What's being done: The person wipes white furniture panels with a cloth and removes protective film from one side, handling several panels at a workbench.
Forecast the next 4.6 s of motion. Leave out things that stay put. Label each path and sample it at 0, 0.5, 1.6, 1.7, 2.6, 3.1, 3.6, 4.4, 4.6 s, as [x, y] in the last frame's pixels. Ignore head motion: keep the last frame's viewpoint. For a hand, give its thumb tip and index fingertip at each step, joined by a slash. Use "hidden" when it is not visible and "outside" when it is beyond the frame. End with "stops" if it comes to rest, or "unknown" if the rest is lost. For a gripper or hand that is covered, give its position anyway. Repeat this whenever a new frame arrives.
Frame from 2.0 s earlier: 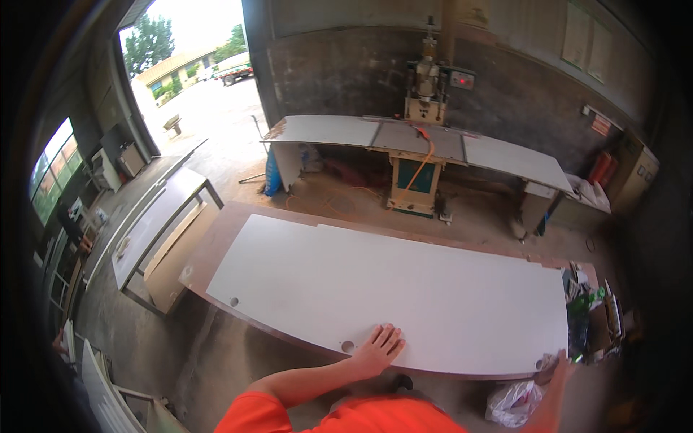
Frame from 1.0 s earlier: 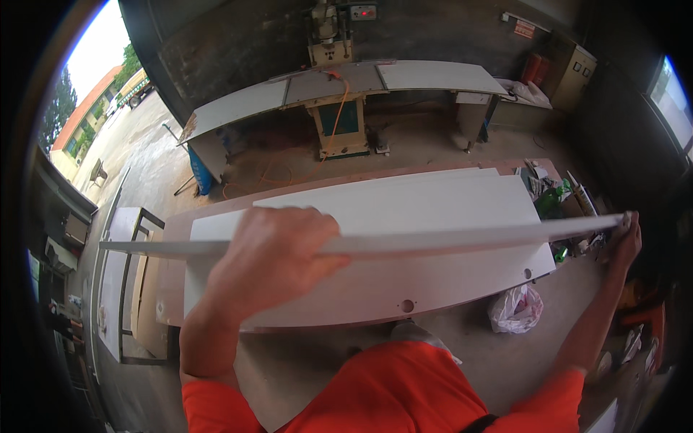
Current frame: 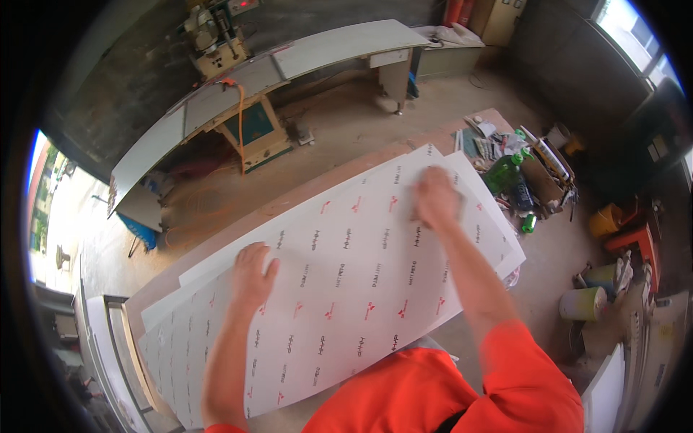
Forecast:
white panel with printed protective film: [319, 287] [348, 256] [374, 263] [367, 270] [253, 350] [212, 352] [189, 392] [180, 392] [187, 383]
stained wiping cloth: [435, 202] [422, 175] [452, 307] [484, 264] [266, 394] [238, 402] [187, 399] [185, 398] [151, 349]
left hand: [277, 261]/[268, 248] [319, 252]/[297, 219] [306, 247]/[284, 217] [301, 249]/[281, 220] outside/[224, 432] outside/[195, 416] outside/[197, 419] outside/[198, 417] [201, 424]/[204, 417]
right hand: [415, 188]/[427, 175] [400, 156]/[421, 136] [416, 329]/[426, 287] [456, 278]/[474, 246] [267, 421]/[237, 400] [255, 428]/[225, 415] [197, 416]/[176, 399] [196, 417]/[179, 400] [159, 369]/[146, 344]

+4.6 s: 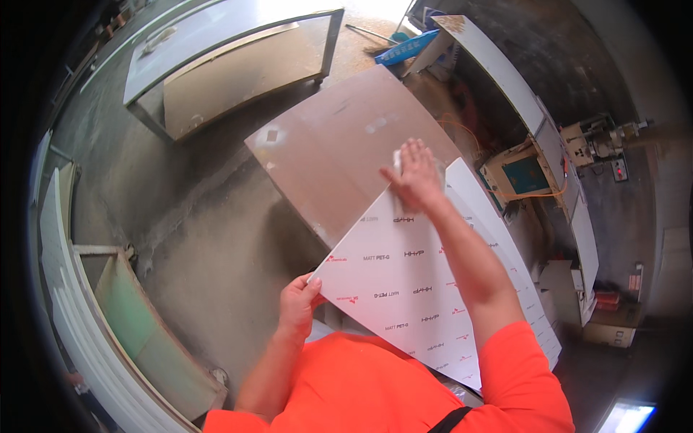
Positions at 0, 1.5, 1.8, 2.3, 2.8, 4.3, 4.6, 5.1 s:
white panel with printed protective film: [466, 298] [483, 300] [480, 306] [482, 311] [464, 315] [290, 161] [306, 166] [323, 161]
stained wiping cloth: [405, 168] [454, 213] [478, 250] [475, 253] [449, 378] [289, 222] [281, 248] [452, 273]
left hand: [314, 277]/[323, 273] [306, 273]/[308, 270] [394, 169]/[391, 169] [401, 171]/[393, 179] [340, 181]/[334, 192] [120, 260]/[129, 266] [136, 257]/[145, 261] [157, 252]/[155, 252]
right hand: [373, 180]/[398, 149] [431, 239]/[463, 214] [458, 271]/[486, 257] [472, 271]/[483, 257] [433, 384]/[432, 379] [305, 226]/[297, 232] [299, 252]/[293, 257] [459, 294]/[454, 280]

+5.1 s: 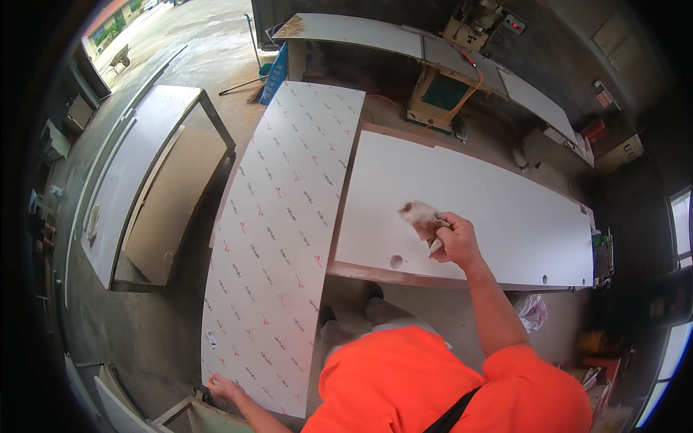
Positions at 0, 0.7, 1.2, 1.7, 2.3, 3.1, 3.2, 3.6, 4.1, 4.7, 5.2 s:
white panel with printed protective film: [279, 211] [446, 131] stops
white panel with hinge holes: [482, 216] [482, 216] [482, 216] [482, 216] [482, 216] [482, 216] [482, 216] [482, 216] [482, 216] [482, 216] [506, 237]
stained wiping cloth: [423, 221] [505, 253] [544, 260] [561, 261] [596, 261] [596, 255] [595, 253] [601, 253] [596, 254] [592, 271] [583, 233]
left hand: [212, 369]/[211, 370] [484, 247]/[484, 242] [546, 285]/[550, 271] [553, 291]/[559, 277] [550, 277]/[551, 273] [559, 274]/[559, 272] [558, 274]/[558, 273] [554, 279]/[555, 278] [554, 278]/[555, 276] [547, 269]/[547, 266] [535, 249]/[533, 239]
right hand: [441, 232]/[429, 224] [524, 249]/[525, 234] [545, 255]/[540, 244] [564, 253]/[560, 252] [603, 250]/[600, 249] [602, 238]/[596, 241] [602, 238]/[596, 241] [605, 237]/[601, 240] [601, 239]/[597, 242] [595, 257]/[593, 253] [576, 227]/[584, 220]

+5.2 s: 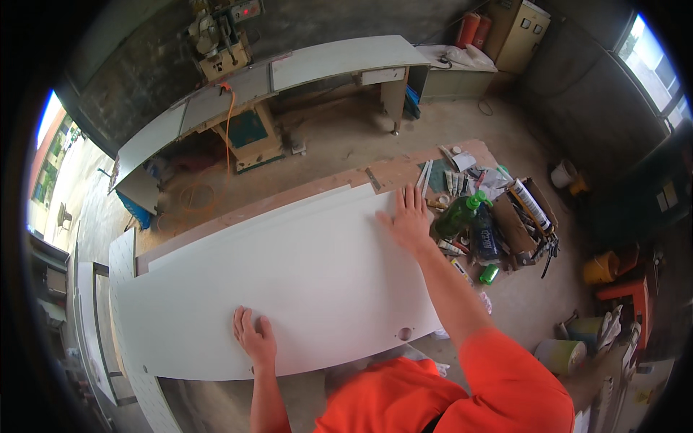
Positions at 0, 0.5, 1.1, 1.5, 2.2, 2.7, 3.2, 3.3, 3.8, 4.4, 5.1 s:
white panel with hinge holes: [276, 292] [276, 291] [272, 291] [272, 293] [299, 291] [300, 298] [274, 318] [272, 318] [273, 318] [245, 326] [237, 312]
stained wiping cloth: [407, 214] [403, 206] [299, 252] [354, 279] [447, 315] [330, 354] [452, 308] [436, 317] [443, 311] [405, 333] [389, 228]
left hand: [261, 321]/[247, 312] [262, 323]/[249, 314] [262, 325]/[249, 315] [260, 325]/[247, 314] [256, 323]/[244, 312] [252, 323]/[239, 309] [227, 344]/[211, 331] [227, 343]/[212, 331] [229, 343]/[213, 332] [236, 348]/[218, 336] [242, 354]/[226, 341]
right hand: [378, 218]/[400, 190] [375, 212]/[401, 184] [277, 275]/[288, 231] unknown

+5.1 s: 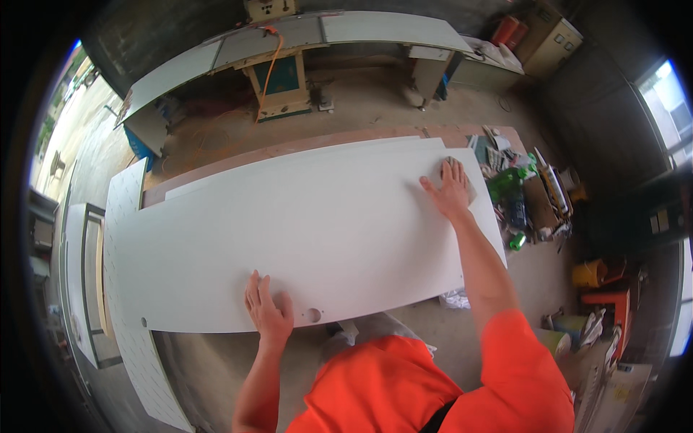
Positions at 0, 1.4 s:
white panel with hinge holes: [303, 238] [244, 247]
stained wiping cloth: [455, 179] [336, 180]
left hand: [282, 296]/[266, 279] [182, 317]/[165, 305]
right hand: [415, 185]/[439, 163] [296, 201]/[316, 171]

